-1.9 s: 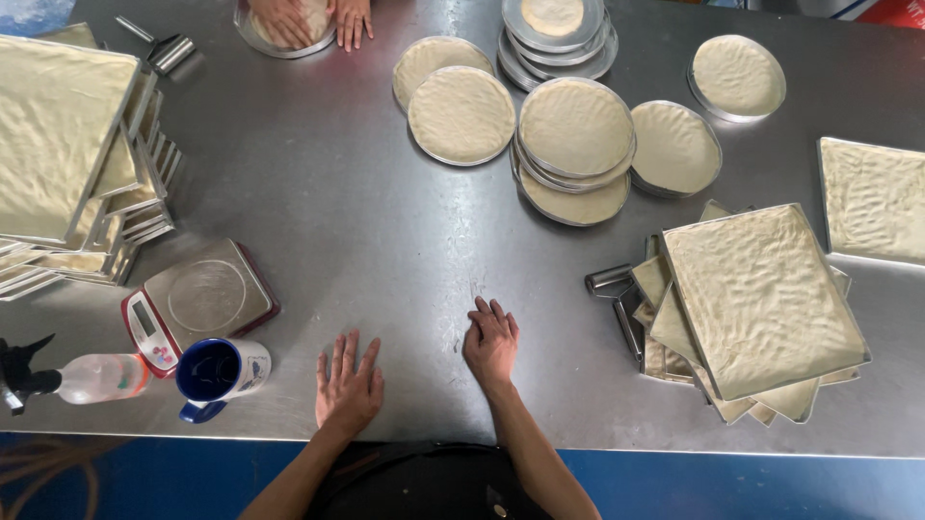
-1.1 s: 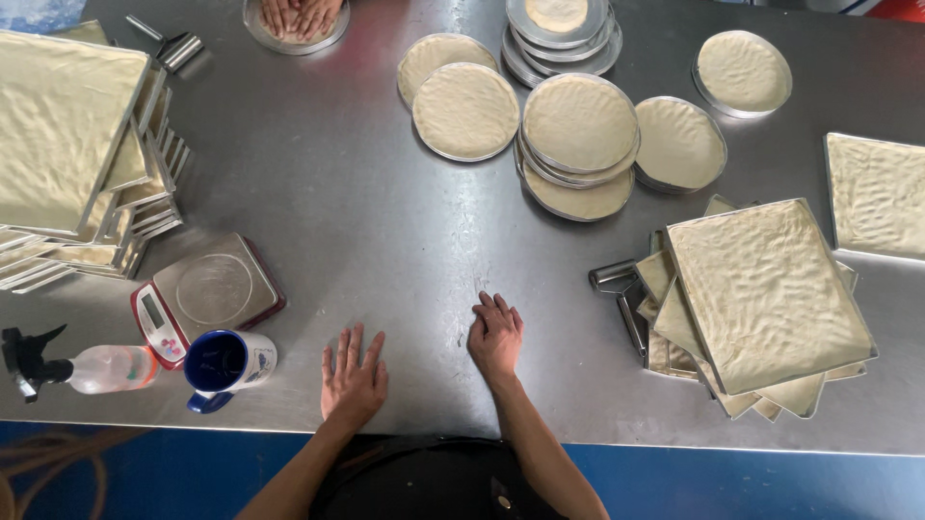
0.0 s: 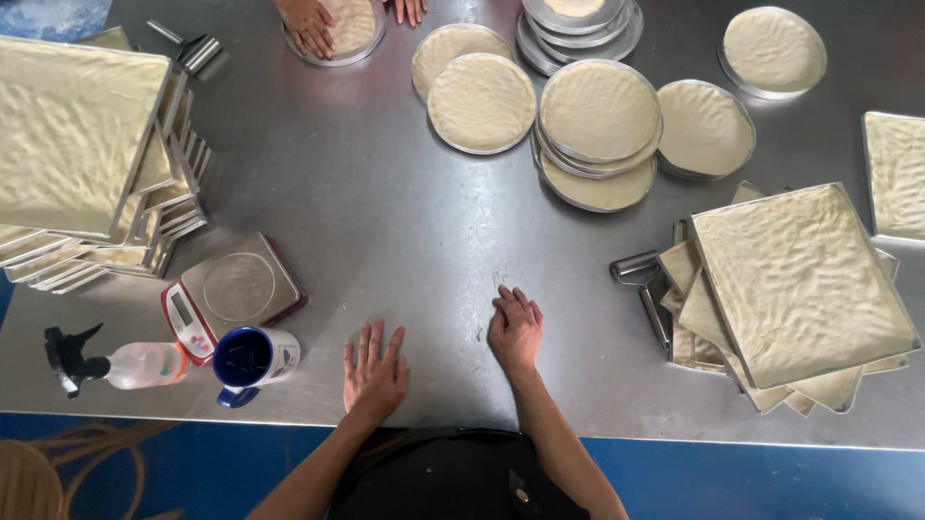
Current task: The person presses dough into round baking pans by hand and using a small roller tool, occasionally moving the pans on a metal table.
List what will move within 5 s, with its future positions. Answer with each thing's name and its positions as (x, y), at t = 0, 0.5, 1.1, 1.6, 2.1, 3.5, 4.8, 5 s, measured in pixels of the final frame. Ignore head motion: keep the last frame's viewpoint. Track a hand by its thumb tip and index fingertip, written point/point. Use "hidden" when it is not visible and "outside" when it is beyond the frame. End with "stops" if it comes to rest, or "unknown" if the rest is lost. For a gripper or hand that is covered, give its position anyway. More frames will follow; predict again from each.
right hand: (500, 310)/(495, 302) (497, 312)/(490, 304) (498, 310)/(492, 303) (500, 312)/(494, 303) (498, 311)/(492, 305) (506, 311)/(500, 305) (502, 251)/(505, 234) (503, 230)/(499, 223)

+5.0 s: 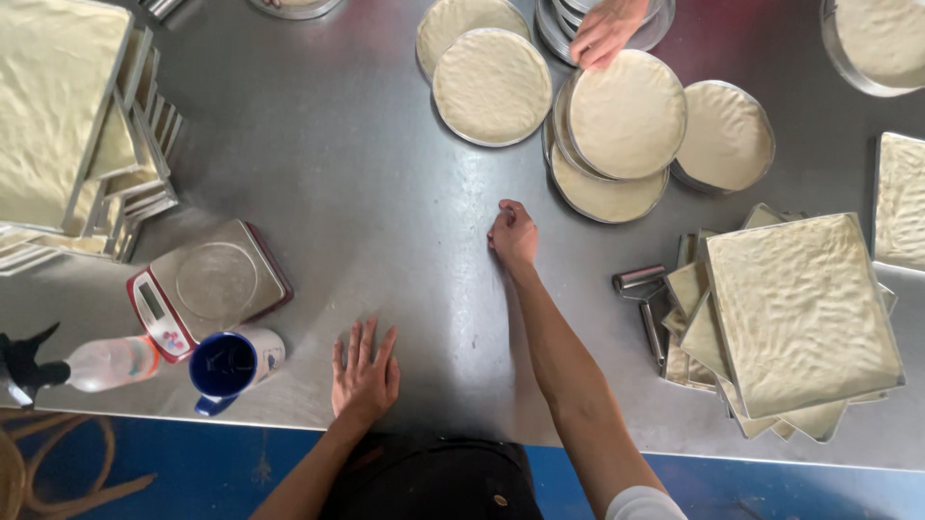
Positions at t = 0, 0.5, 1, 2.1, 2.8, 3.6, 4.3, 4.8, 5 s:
left hand: (392, 361)/(390, 326) (394, 357)/(393, 323) (396, 359)/(393, 326) (398, 359)/(397, 325) (403, 355)/(401, 319) (406, 358)/(404, 322) stops
right hand: (504, 217)/(500, 208) (500, 214)/(500, 207) (501, 216)/(501, 210) (505, 217)/(504, 211) (507, 211)/(508, 205) (511, 212)/(510, 206) (513, 213)/(512, 208) (511, 207)/(513, 200) (529, 194)/(537, 181)

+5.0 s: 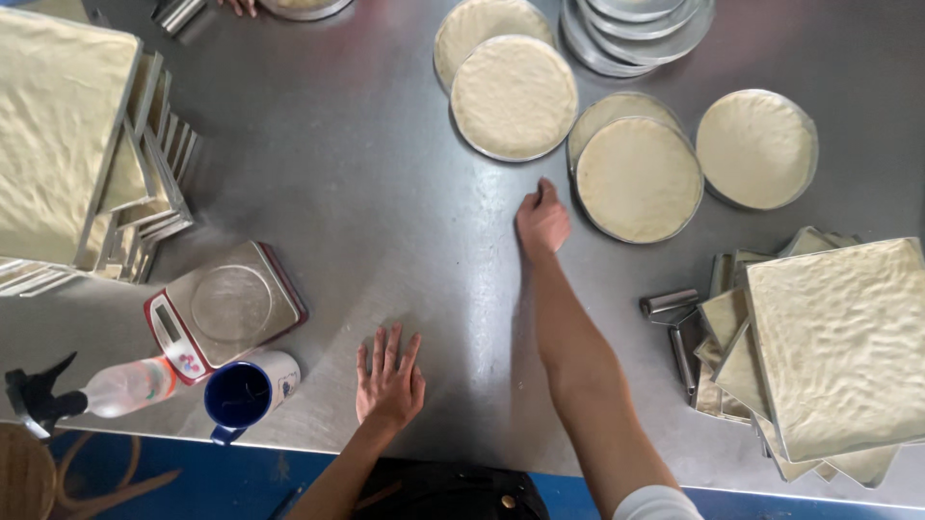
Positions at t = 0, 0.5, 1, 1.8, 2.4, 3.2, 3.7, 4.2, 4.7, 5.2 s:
round pan of dough: (513, 98) (513, 98) (513, 98) (515, 87) (491, 20) (611, 151) (615, 163) stops
round pan of dough: (488, 25) (488, 25) (488, 25) (488, 25) (488, 25) (625, 213) (632, 231) hidden hidden hidden
left hand: (416, 371)/(414, 333) (421, 362)/(418, 325) (428, 353)/(423, 315) (428, 356)/(424, 318) (431, 356)/(429, 320) (433, 357)/(432, 318) (485, 375)/(473, 341) outside/(542, 497) (431, 357)/(427, 325) (425, 356)/(422, 323)
right hand: (536, 195)/(543, 180) (613, 180)/(641, 166) (611, 173)/(633, 155) (568, 137)/(595, 127) (538, 67)/(546, 59) (652, 215)/(667, 211) (553, 268)/(553, 261) (552, 263)/(552, 256) (556, 267)/(554, 260) (550, 257)/(550, 249)

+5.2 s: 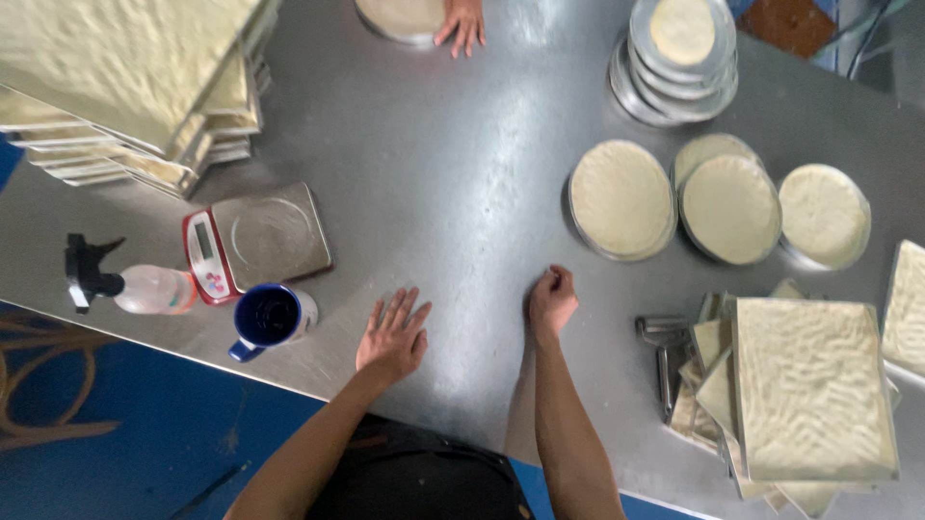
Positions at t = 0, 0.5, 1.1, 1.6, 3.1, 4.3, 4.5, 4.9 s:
round pan of dough: (403, 13) (403, 13) (403, 13) (403, 13) (403, 13) (363, 19) (395, 77) (476, 288)
left hand: (424, 331)/(428, 299) (427, 329)/(432, 299) (431, 314)/(435, 284) (434, 304)/(440, 272) (436, 285)/(440, 257) (455, 295)/(448, 265) (444, 273)/(433, 244) (432, 302)/(429, 277)
right hand: (553, 267)/(554, 261) (555, 274)/(557, 267) (556, 275)/(557, 269) (554, 277)/(556, 271) (524, 248)/(519, 241) (407, 115)/(408, 97) (448, 189)/(444, 169) (481, 346)/(488, 312)

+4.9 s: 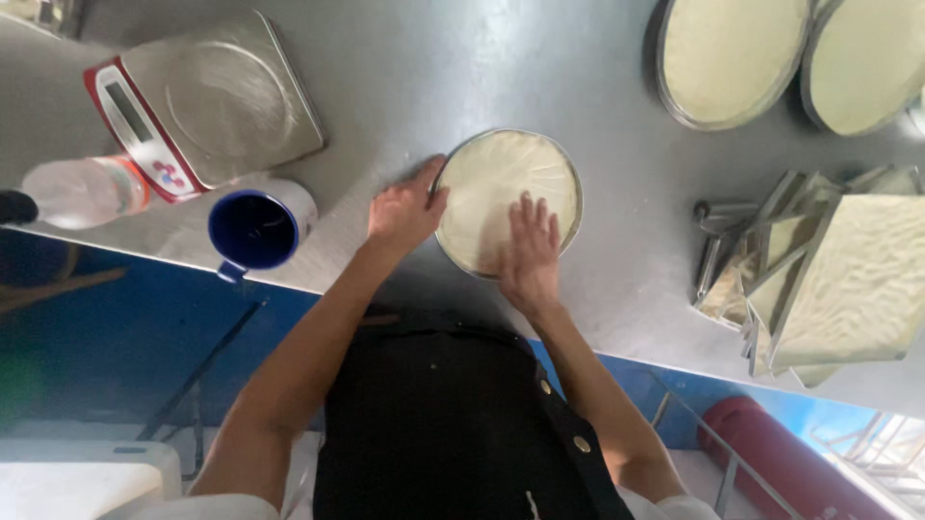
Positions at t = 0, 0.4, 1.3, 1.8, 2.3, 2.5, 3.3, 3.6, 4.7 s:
round pan of dough: (506, 202) (549, 290) (530, 301) (527, 311) (538, 298) (536, 298) (544, 298) (548, 301) (543, 284)
left hand: (444, 187)/(438, 154) (464, 207)/(469, 182) (434, 250)/(435, 211) (440, 230)/(440, 208) (441, 224)/(442, 220) (438, 219)/(441, 205) (459, 220)/(459, 203) (456, 219)/(459, 204) (443, 214)/(448, 208)
right hand: (501, 239)/(510, 201) (457, 259)/(467, 215) (475, 244)/(498, 203) (444, 254)/(450, 214) (452, 229)/(463, 193) (447, 260)/(446, 221) (452, 257)/(460, 216) (455, 237)/(469, 198) (453, 232)/(455, 197)

